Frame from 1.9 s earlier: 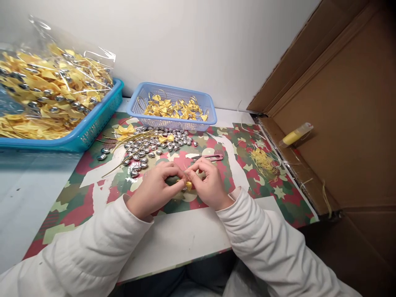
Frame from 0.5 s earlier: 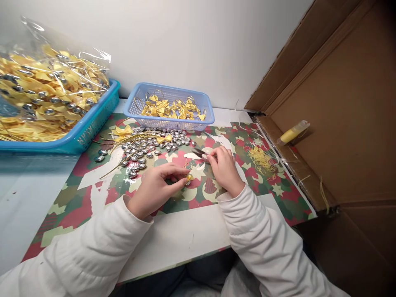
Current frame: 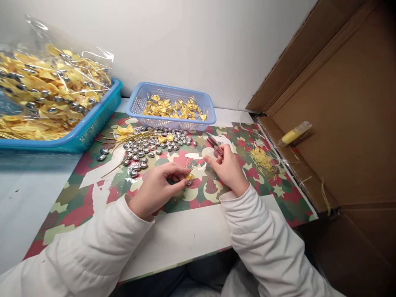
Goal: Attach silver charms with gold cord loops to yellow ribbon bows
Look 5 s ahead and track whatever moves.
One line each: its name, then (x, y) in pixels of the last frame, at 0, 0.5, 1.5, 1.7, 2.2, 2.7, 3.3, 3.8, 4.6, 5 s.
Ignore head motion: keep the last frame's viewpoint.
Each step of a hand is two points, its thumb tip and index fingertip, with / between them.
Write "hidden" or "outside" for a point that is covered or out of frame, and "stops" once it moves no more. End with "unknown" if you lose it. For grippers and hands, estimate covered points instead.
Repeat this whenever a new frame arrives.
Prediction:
yellow ribbon bow with silver charm: (189, 179) (190, 178) (190, 180) (190, 180) (190, 180) (190, 180) (188, 180) (185, 180) (184, 178) (188, 170)
pink-handled thread snips: (215, 146) (199, 167) (196, 171) (196, 172) (202, 160) (216, 159) (217, 161) (262, 146) (222, 156) (222, 156)
left hand: (191, 178)/(192, 174) (192, 179)/(193, 173) (190, 180)/(194, 172) (191, 180)/(194, 172) (192, 181)/(193, 170) (190, 181)/(198, 171) (191, 184)/(198, 175) (176, 165)/(173, 163) (172, 167)/(175, 165) (185, 169)/(184, 166)
right hand: (207, 154)/(216, 153) (199, 165)/(208, 179) (194, 169)/(208, 181) (194, 169)/(207, 180) (199, 160)/(211, 173) (192, 167)/(193, 164) (190, 164)/(192, 169) (252, 150)/(257, 150) (187, 181)/(183, 174) (198, 170)/(183, 162)

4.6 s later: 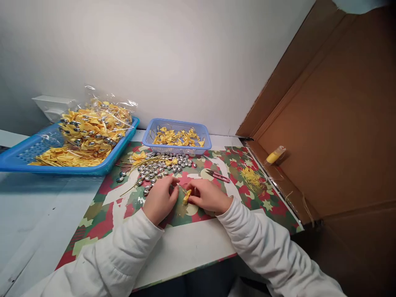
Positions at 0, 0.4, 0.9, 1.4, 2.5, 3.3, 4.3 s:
yellow ribbon bow with silver charm: (187, 196) (191, 188) (188, 184) (189, 186) (188, 195) (192, 189) (189, 183)
left hand: (178, 185)/(180, 184) (189, 186)/(188, 184) (186, 184)/(181, 197) (186, 189)/(184, 199) (186, 191)/(184, 204) (189, 193)/(188, 199) (188, 189)/(186, 190)
right hand: (190, 198)/(186, 192) (199, 188)/(187, 181) (194, 187)/(193, 187) (192, 189)/(192, 192) (195, 192)/(194, 198) (196, 191)/(195, 194) (215, 176)/(220, 177)

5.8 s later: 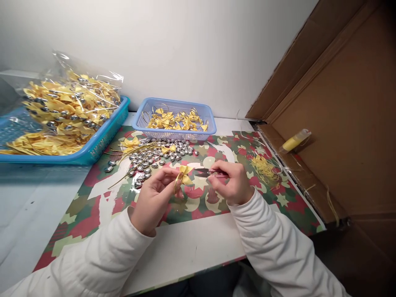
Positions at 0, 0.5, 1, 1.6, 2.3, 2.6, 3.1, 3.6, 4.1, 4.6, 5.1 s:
yellow ribbon bow with silver charm: (183, 175) (185, 175) (185, 176) (185, 178) (186, 178) (186, 177) (186, 177) (187, 177) (192, 188) (192, 183) (194, 192)
pink-handled thread snips: (210, 173) (200, 179) (202, 180) (202, 183) (204, 181) (203, 181) (207, 174) (218, 162) stops
left hand: (185, 179)/(181, 177) (190, 185)/(186, 177) (188, 186)/(186, 177) (188, 187)/(187, 179) (188, 186)/(188, 178) (188, 186)/(188, 178) (187, 185)/(186, 179) (188, 179)/(180, 172) (188, 188)/(189, 183) (183, 186)/(183, 182) (188, 191)/(195, 191)
right hand: (209, 176)/(211, 177) (200, 183)/(205, 180) (201, 183)/(204, 182) (200, 185)/(205, 186) (200, 184)/(205, 181) (201, 184)/(205, 183) (207, 177)/(212, 176) (216, 164)/(217, 163) (195, 179)/(198, 187) (197, 187)/(202, 186) (197, 184)/(201, 193)

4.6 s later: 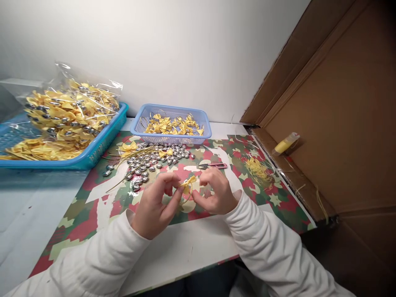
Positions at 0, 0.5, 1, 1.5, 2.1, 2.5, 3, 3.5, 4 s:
yellow ribbon bow with silver charm: (188, 185) (191, 193) (202, 178) (197, 186) (186, 185) (189, 183) (187, 183) (185, 181) (191, 117)
left hand: (179, 188)/(180, 184) (185, 193)/(191, 192) (182, 182)/(185, 176) (190, 187)/(186, 188) (188, 184)/(183, 176) (186, 184)/(180, 190) (185, 181)/(176, 191) (181, 180)/(174, 189) (186, 113)/(182, 113)
right hand: (193, 188)/(198, 188) (193, 186)/(197, 195) (201, 172)/(202, 182) (194, 180)/(195, 189) (204, 179)/(203, 176) (188, 191)/(185, 193) (191, 191)/(188, 197) (185, 188)/(191, 185) (203, 170)/(201, 175)

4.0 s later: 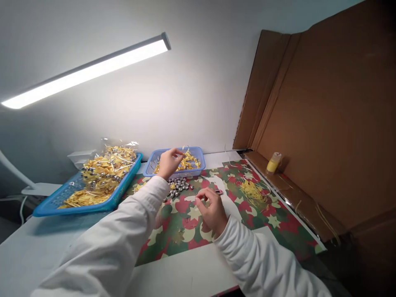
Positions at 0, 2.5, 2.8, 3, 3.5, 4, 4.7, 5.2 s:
spool of yellow thread: (273, 163) (273, 163) (269, 164) (233, 141) (175, 149) (186, 164) (205, 146) (195, 170)
right hand: (198, 199)/(197, 203) (260, 156)/(268, 150) (265, 150)/(269, 149) (242, 132)/(244, 140) (189, 139)/(192, 145) (198, 137)/(199, 151) (216, 134)/(218, 148) (196, 148)/(204, 156)

